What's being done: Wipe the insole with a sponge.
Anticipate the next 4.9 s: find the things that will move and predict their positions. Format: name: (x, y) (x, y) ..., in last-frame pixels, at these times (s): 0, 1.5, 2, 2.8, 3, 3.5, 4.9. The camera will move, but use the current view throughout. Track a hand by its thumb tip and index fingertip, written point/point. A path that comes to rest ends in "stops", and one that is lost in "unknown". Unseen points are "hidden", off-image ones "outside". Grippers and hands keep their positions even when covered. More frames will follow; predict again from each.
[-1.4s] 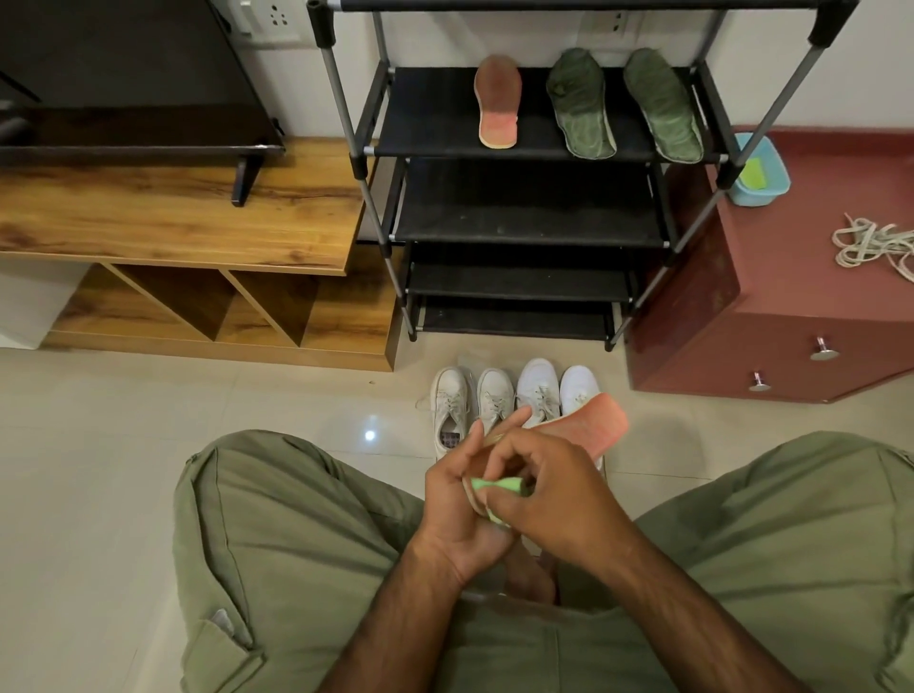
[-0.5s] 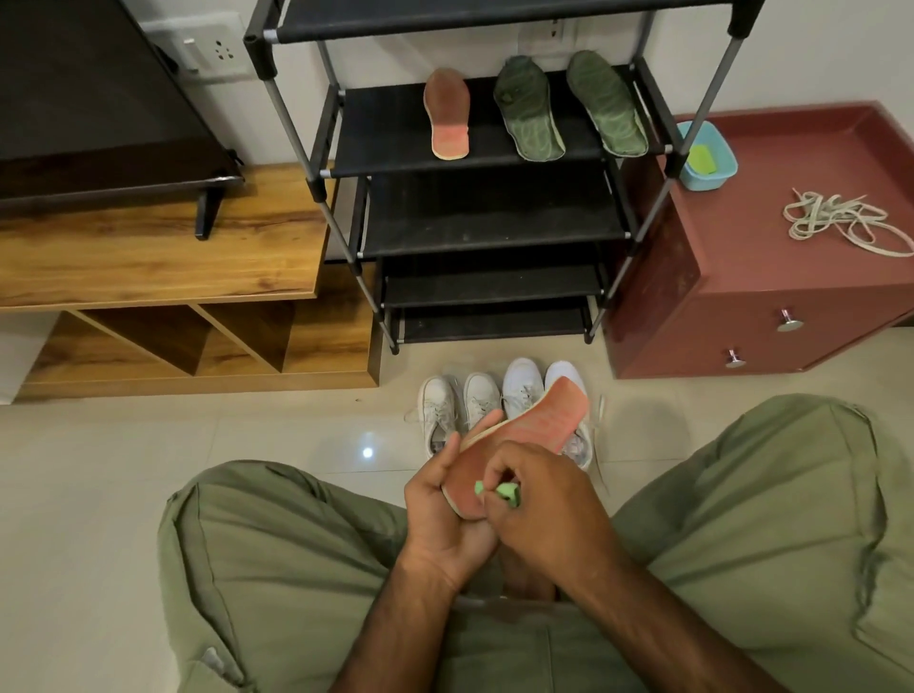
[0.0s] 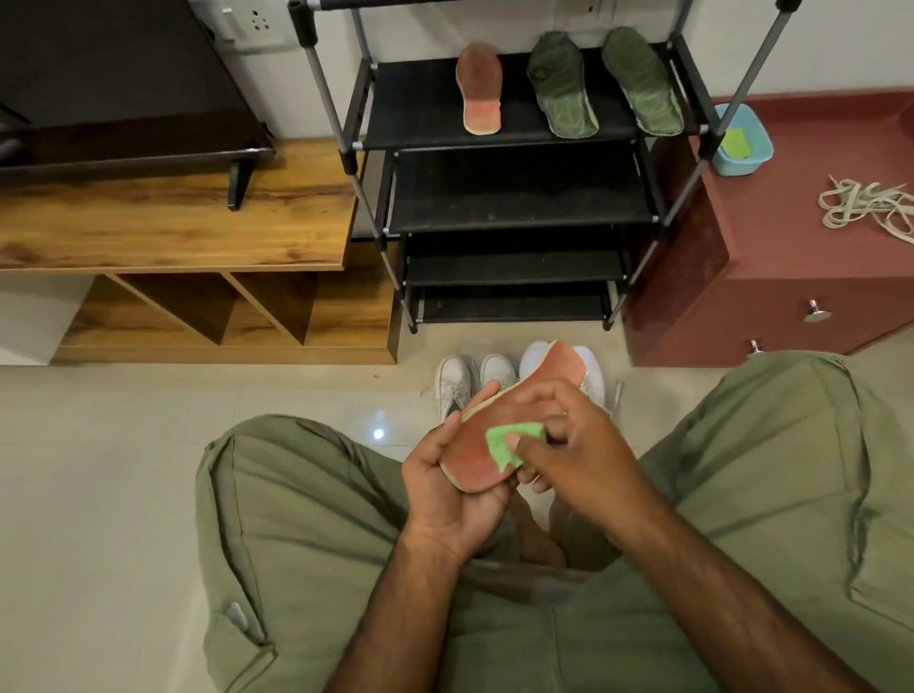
orange insole: (514, 414) (556, 412) (560, 421) (539, 423) (535, 408) (490, 439) (497, 485)
small green sponge: (511, 442) (514, 428) (507, 432) (571, 385) (564, 397) (522, 401) (509, 416)
left hand: (467, 417)/(498, 399) (504, 408)/(530, 399) (497, 406)/(549, 413) (473, 398)/(526, 400) (452, 377)/(513, 386) (450, 378)/(517, 383) (498, 398)/(571, 416)
right hand: (514, 442)/(513, 413) (528, 435)/(511, 429) (515, 432)/(500, 432) (567, 397)/(562, 389) (557, 401)/(553, 390) (525, 408)/(518, 395) (527, 411)/(497, 412)

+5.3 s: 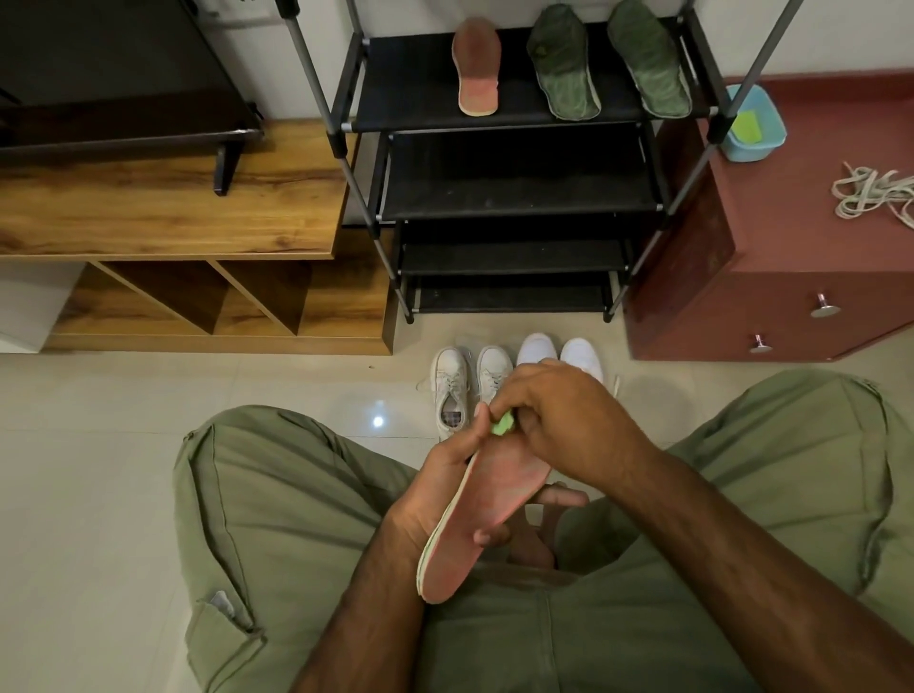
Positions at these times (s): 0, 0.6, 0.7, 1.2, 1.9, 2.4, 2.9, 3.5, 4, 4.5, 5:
orange insole: (488, 490) (492, 482) (489, 485) (492, 481) (498, 459) (504, 461) (514, 469) (512, 469) (512, 466) (507, 458) (497, 447)
small green sponge: (503, 423) (522, 406) (507, 421) (517, 421) (557, 415) (543, 421) (510, 452) (494, 472) (525, 435) (521, 445) (510, 473)
left hand: (494, 400)/(563, 422) (499, 394)/(559, 419) (487, 400)/(558, 420) (487, 400)/(543, 430) (497, 436)/(546, 437) (500, 450)/(540, 430) (499, 446)/(530, 440) (482, 450)/(515, 447) (488, 449)/(529, 437) (482, 445)/(526, 431) (474, 442)/(514, 416)
right hand: (519, 410)/(482, 414) (548, 400)/(506, 402) (538, 410)/(496, 411) (526, 420)/(501, 404) (561, 427)/(547, 410) (570, 428)/(537, 404) (536, 461)/(504, 447) (513, 476)/(484, 468) (547, 438)/(521, 425) (544, 446)/(515, 434) (530, 473)/(497, 470)

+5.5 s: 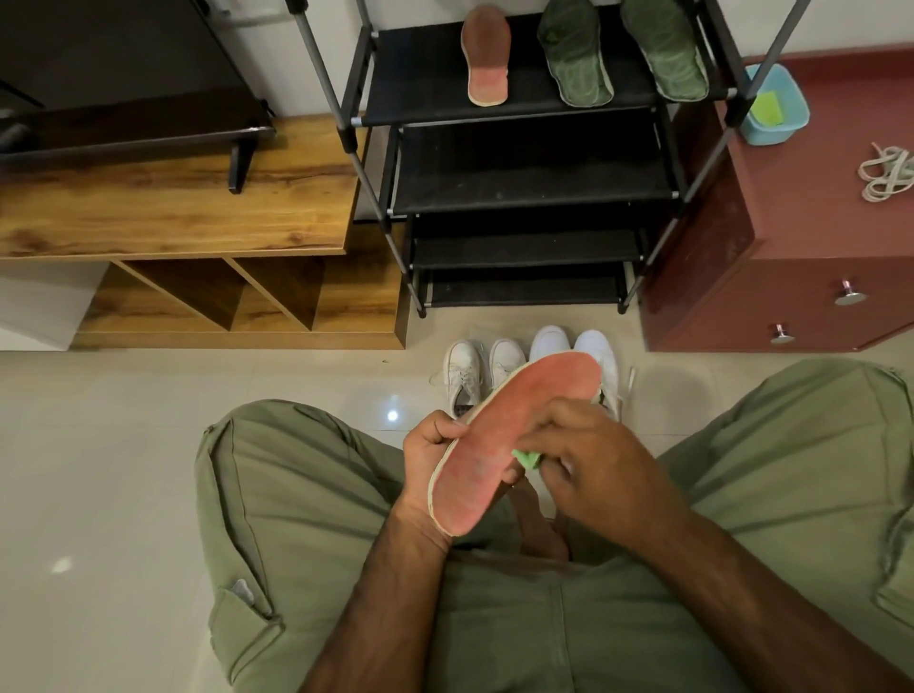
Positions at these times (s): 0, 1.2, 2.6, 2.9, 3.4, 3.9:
orange insole: (507, 436) (521, 449) stops
small green sponge: (527, 457) (560, 382) (553, 412) (547, 410) stops
left hand: (469, 430)/(518, 411) (514, 450)/(551, 427) (511, 447)/(536, 428) (499, 442)/(540, 420) (501, 444)/(545, 424) (491, 443)/(550, 422)
right hand: (545, 456)/(514, 446) (559, 391)/(554, 374) (548, 422)/(544, 408) (553, 412)/(548, 407) (550, 404)/(545, 389) (547, 409)/(543, 392)

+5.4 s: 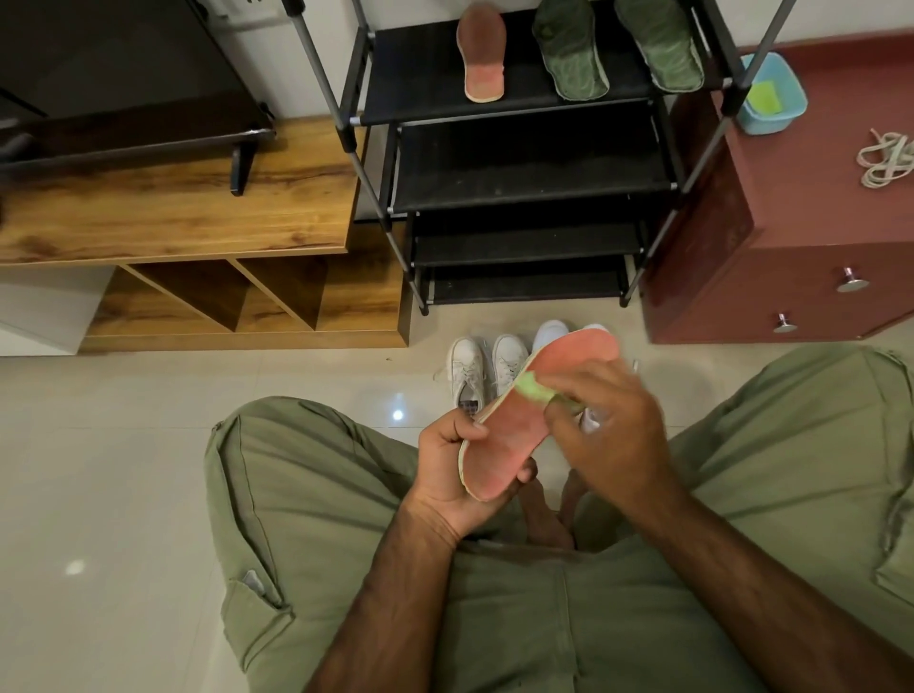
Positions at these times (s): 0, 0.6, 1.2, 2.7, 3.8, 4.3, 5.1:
orange insole: (533, 410) (536, 416) (541, 414) (528, 402) (513, 384) (512, 385) (501, 376)
small green sponge: (536, 387) (524, 409) (496, 438) (520, 423) (513, 409) (502, 437) (482, 452)
left hand: (501, 434)/(535, 408) (488, 420)/(532, 416) (483, 420)/(523, 422) (482, 434)/(520, 398) (464, 425)/(513, 400) (468, 424)/(506, 400) (457, 423)/(507, 395)
right hand: (555, 398)/(539, 376) (553, 418)/(525, 400) (522, 455)/(494, 436) (547, 429)/(522, 424) (546, 417)/(520, 412) (531, 445)/(503, 443) (515, 454)/(484, 455)

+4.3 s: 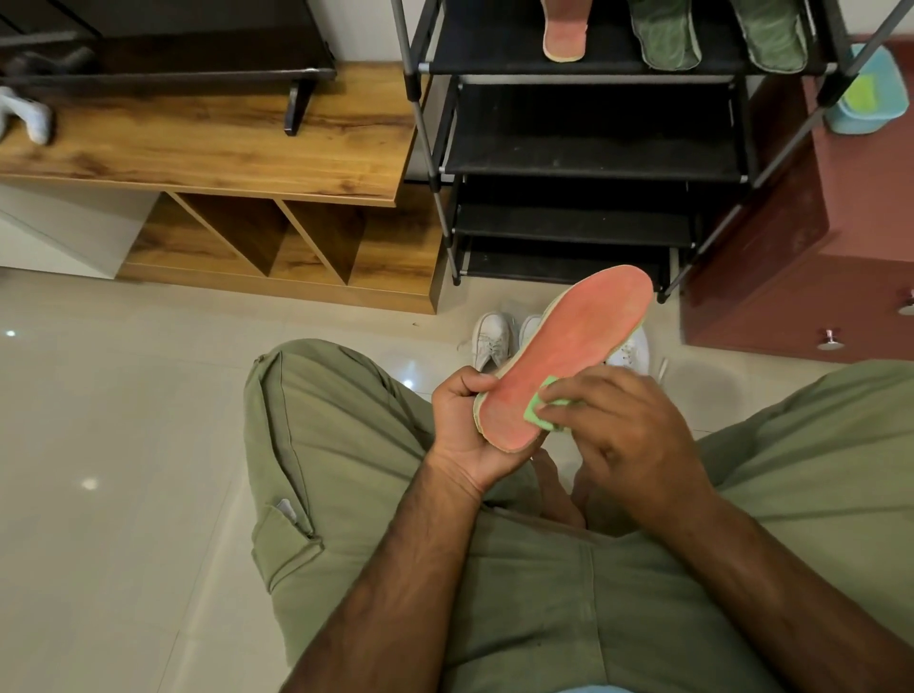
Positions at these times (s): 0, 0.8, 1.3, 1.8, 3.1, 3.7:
small green sponge: (544, 406) (523, 417) (508, 425) (494, 432) (540, 363) (489, 419)
left hand: (514, 387)/(550, 371) (503, 384)/(553, 365) (510, 387)/(553, 370) (511, 381)/(547, 378) (515, 375)/(553, 371) (501, 362)/(545, 373)
right hand: (573, 417)/(544, 411) (556, 424)/(525, 420) (536, 427)/(506, 425) (520, 435)/(491, 432) (560, 366)/(538, 360) (514, 421)/(483, 412)

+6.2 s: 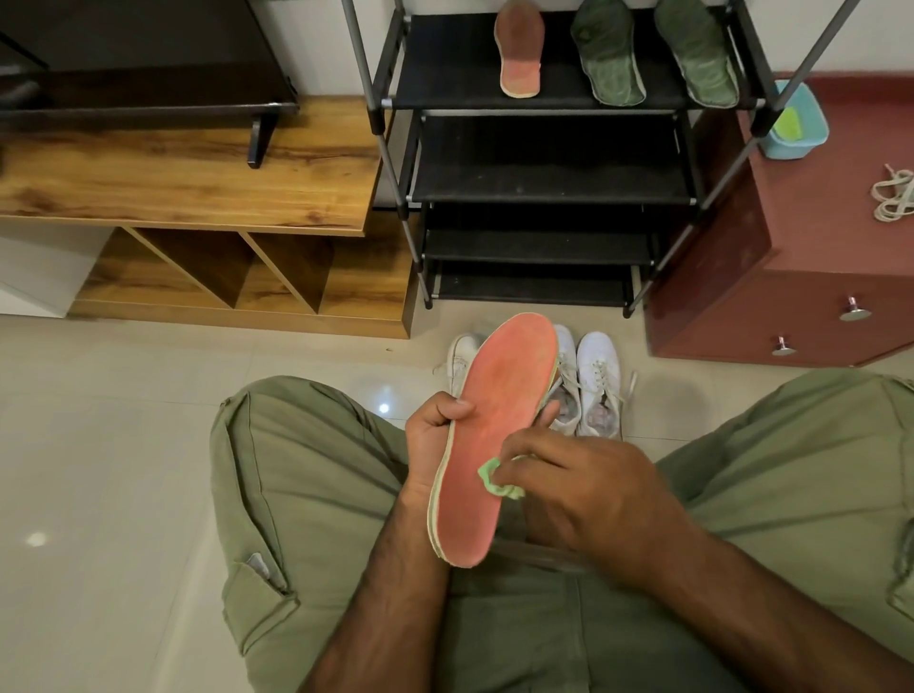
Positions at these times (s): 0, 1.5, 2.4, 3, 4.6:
orange insole: (490, 433) (501, 442) (512, 447) (502, 429) hidden
small green sponge: (498, 479) (509, 469) (519, 380) (568, 371) hidden
left hand: (505, 421)/(526, 411) (486, 416)/(525, 413) (511, 413)/(536, 407) (500, 422)/(517, 376) unknown
right hand: (526, 477)/(500, 479) (535, 469)/(506, 475) (535, 389)/(509, 384) (573, 370)/(557, 359) unknown

